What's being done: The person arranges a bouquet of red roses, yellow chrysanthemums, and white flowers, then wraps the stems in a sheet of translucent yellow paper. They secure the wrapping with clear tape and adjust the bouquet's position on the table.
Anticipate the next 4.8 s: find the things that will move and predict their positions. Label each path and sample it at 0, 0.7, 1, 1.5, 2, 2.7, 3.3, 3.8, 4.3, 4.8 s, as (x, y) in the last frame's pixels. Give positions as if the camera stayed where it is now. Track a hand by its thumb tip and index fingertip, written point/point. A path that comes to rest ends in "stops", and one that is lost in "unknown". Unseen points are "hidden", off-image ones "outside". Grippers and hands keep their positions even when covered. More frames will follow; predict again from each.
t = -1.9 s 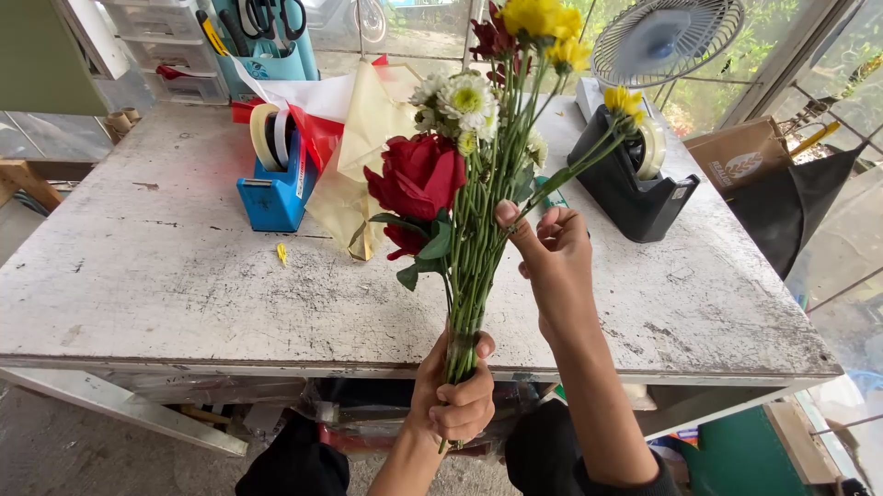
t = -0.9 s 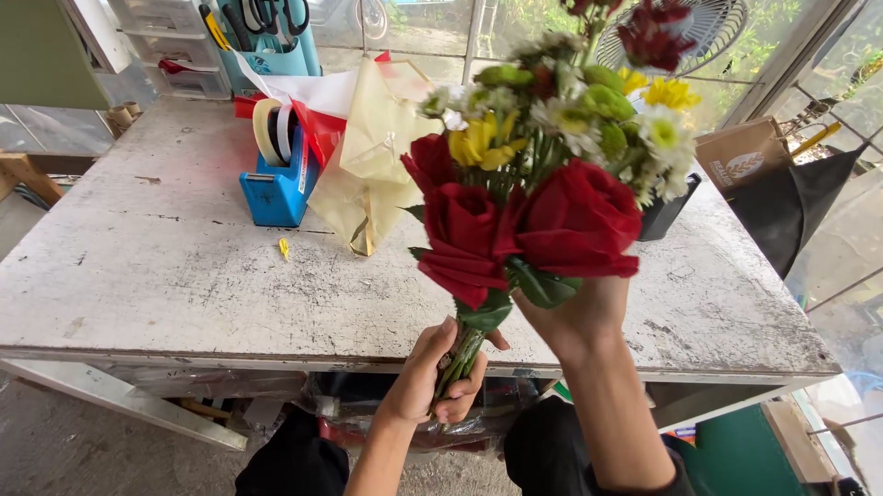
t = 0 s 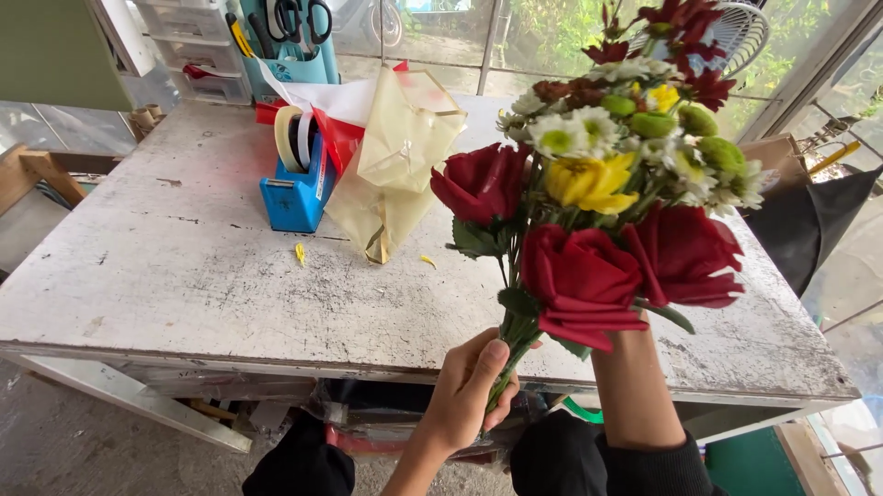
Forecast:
bouquet of red roses and chrysanthemums: (573, 227) (553, 222) (533, 219) (534, 221) (532, 223) (531, 221) (528, 219) (523, 219) (517, 231) (498, 242)
left hand: (503, 344)/(539, 350) (486, 348)/(520, 349) (477, 343)/(509, 340) (478, 343)/(507, 346) (475, 344)/(498, 356) (476, 344)/(501, 351) (475, 343)/(499, 354) (474, 343)/(507, 338) (489, 364)/(521, 351) (486, 374)/(512, 377)
right hand: (660, 210)/(609, 193) (746, 234)/(654, 202) (739, 291)/(673, 233) (570, 393)/(559, 387) (558, 329)/(565, 299) (604, 315)/(609, 287) (642, 314)/(647, 282) (630, 301)/(611, 271) (717, 287)/(698, 269) (623, 281)/(614, 280)

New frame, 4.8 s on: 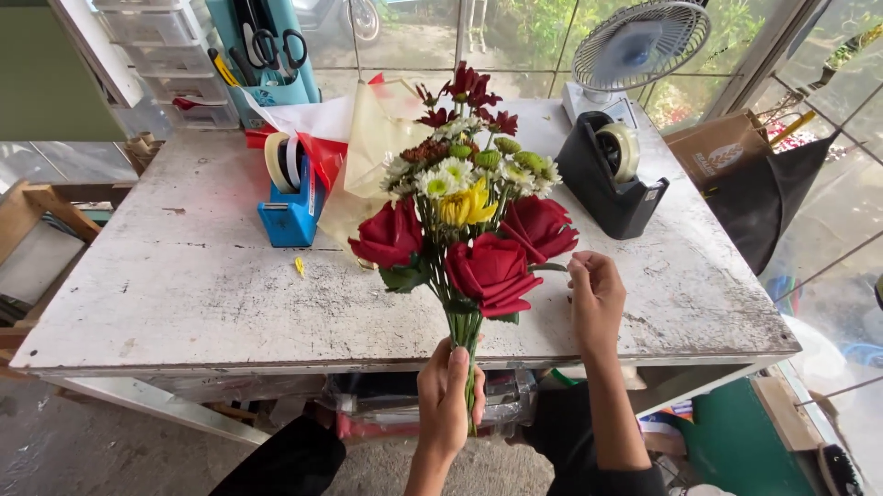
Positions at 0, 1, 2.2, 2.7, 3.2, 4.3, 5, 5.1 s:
bouquet of red roses and chrysanthemums: (465, 241) (491, 210) (489, 204) (491, 203) (494, 204) (511, 210) stops
left hand: (462, 350)/(486, 351) (484, 307)/(499, 310) (483, 306)/(502, 305) (487, 307)/(500, 320) stops
right hand: (578, 263)/(571, 262) (654, 211)/(652, 199) (581, 102)/(584, 95) (504, 141)/(513, 87) (488, 137)/(492, 123) outside outside outside

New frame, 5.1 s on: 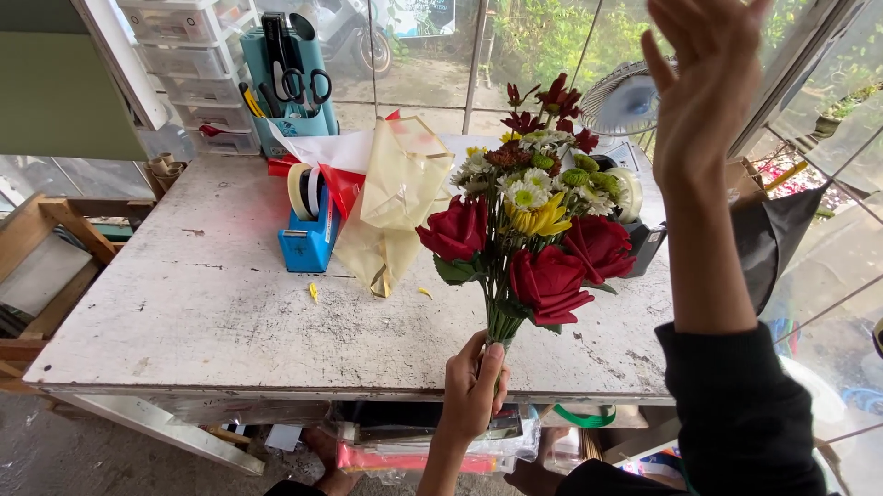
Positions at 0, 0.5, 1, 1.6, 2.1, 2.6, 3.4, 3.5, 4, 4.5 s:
bouquet of red roses and chrysanthemums: (524, 248) (499, 231) (505, 259) (520, 268) stops
folded translucent yellow sheet with gold border: (404, 174) (404, 174) (404, 174) (414, 186) (426, 180) (431, 180) (432, 183) (434, 182) (444, 172) (436, 169)
left hand: (499, 347)/(511, 360) (495, 319)/(508, 344) (509, 317)/(502, 336) (401, 235)/(405, 238) (393, 220)/(361, 180) (381, 207)/(384, 180) (395, 220)/(384, 185) (399, 217)/(384, 186) (411, 191)/(402, 189) (423, 272)/(408, 246)
right hand: (744, 24)/outside (620, 307)/(602, 304) (610, 306)/(591, 304) (611, 308)/(593, 310) (608, 305)/(590, 309) (611, 304)/(591, 307) (611, 303)/(591, 307) (610, 303)/(590, 307) (613, 303)/(591, 307) (604, 325)/(591, 325)

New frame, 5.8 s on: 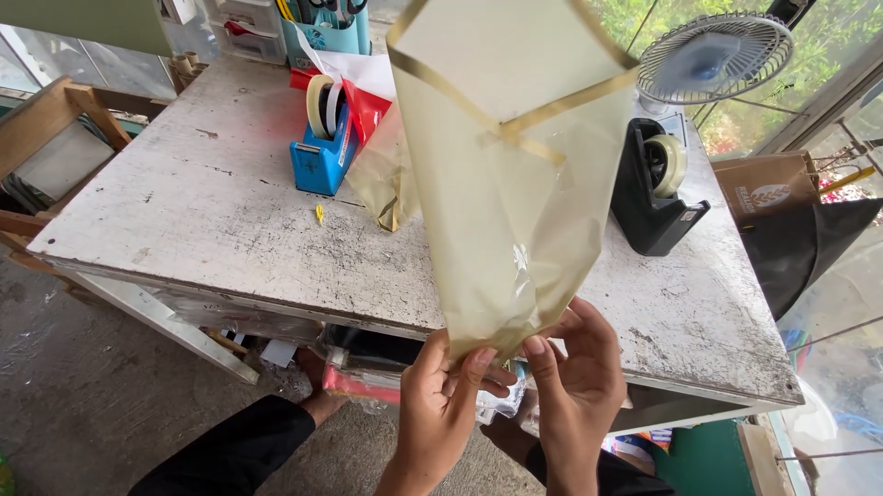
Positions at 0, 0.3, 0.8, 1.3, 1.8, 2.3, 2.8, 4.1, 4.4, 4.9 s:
bouquet of red roses and chrysanthemums: (547, 205) (547, 205) (547, 205) (547, 205) (547, 205) (547, 205) (547, 205) (549, 215) (577, 199) (536, 239)
folded translucent yellow sheet with gold border: (510, 179) (500, 214) (490, 255) (535, 225) (523, 237) (452, 269) (430, 292) (437, 294) (483, 269) (482, 278)
left hand: (489, 355)/(490, 338) (491, 366)/(493, 350) (504, 377)/(483, 322) (480, 383)/(476, 353) (486, 391)/(483, 365) (475, 381)/(473, 365) (465, 374)/(446, 364) (473, 377)/(458, 357) (517, 351)/(509, 342) (534, 335)/(480, 311)
right hand: (530, 343)/(570, 303) (526, 341)/(537, 318) (529, 377)/(586, 317) (553, 364)/(560, 345) (526, 375)/(548, 312) (484, 354)/(481, 320) (493, 346)/(513, 332) (534, 302)/(548, 321) (553, 306)/(580, 343) (524, 323)/(548, 351)

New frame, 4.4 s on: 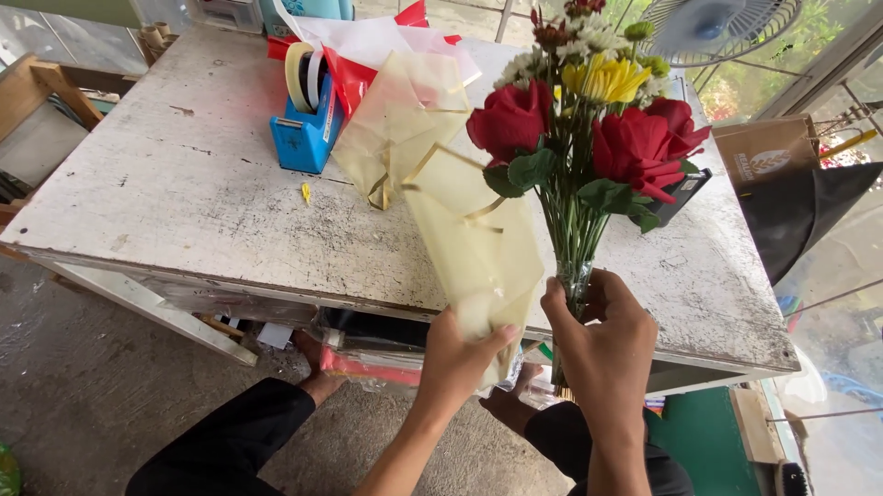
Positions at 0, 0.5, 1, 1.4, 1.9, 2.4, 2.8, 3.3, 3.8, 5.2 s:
bouquet of red roses and chrysanthemums: (582, 172) (533, 217) (530, 225) (538, 222) (524, 231) (520, 231) (519, 231) (520, 233) (529, 231) (536, 220)
left hand: (516, 331)/(507, 323) (533, 314)/(477, 291) (526, 333)/(474, 297) (526, 329)/(463, 288) (513, 327)/(489, 301) (501, 324)/(467, 291) (500, 326)/(467, 291) (495, 324)/(456, 282) (511, 320)/(514, 307) (525, 308)/(520, 272)
right hand: (553, 286)/(581, 323) (523, 303)/(548, 331) (523, 302)/(549, 330) (530, 307)/(562, 341) (520, 313)/(541, 341) (513, 314)/(530, 342) (512, 313)/(520, 330) (513, 311)/(535, 301) (530, 303)/(546, 297) (538, 291)/(557, 289)

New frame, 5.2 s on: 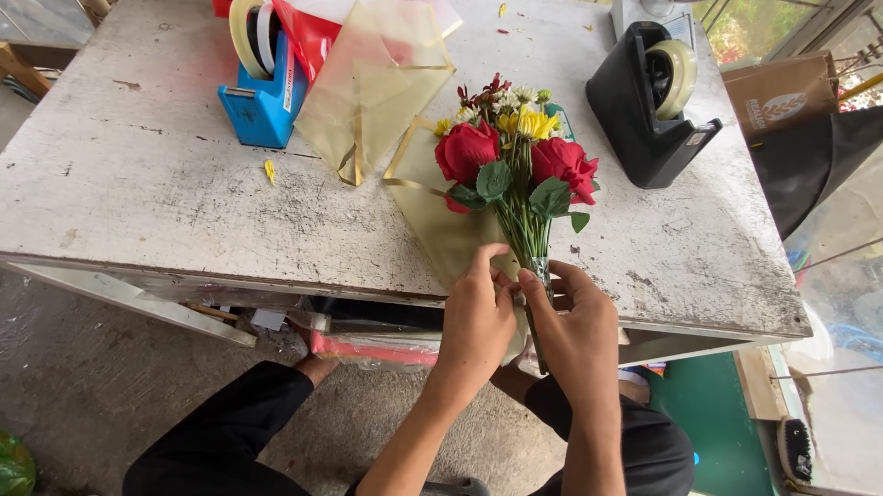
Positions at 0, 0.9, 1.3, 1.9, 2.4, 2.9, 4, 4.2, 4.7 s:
bouquet of red roses and chrysanthemums: (517, 193) (513, 197) (508, 200) (502, 206) (504, 207) (504, 207) (482, 207) stops
left hand: (511, 290)/(505, 251) (498, 289)/(497, 250) (496, 296)/(466, 250) (490, 293)/(469, 262) (490, 293)/(470, 266) (487, 295)/(454, 261) (460, 312)/(436, 278) (462, 310)/(439, 278) (461, 305)/(435, 276)
right hand: (523, 272)/(546, 267) (518, 271)/(543, 266) (513, 272)/(540, 266) (536, 281)/(531, 278) (525, 269)/(534, 258) (529, 245)/(538, 255) (488, 302)/(508, 284) stops

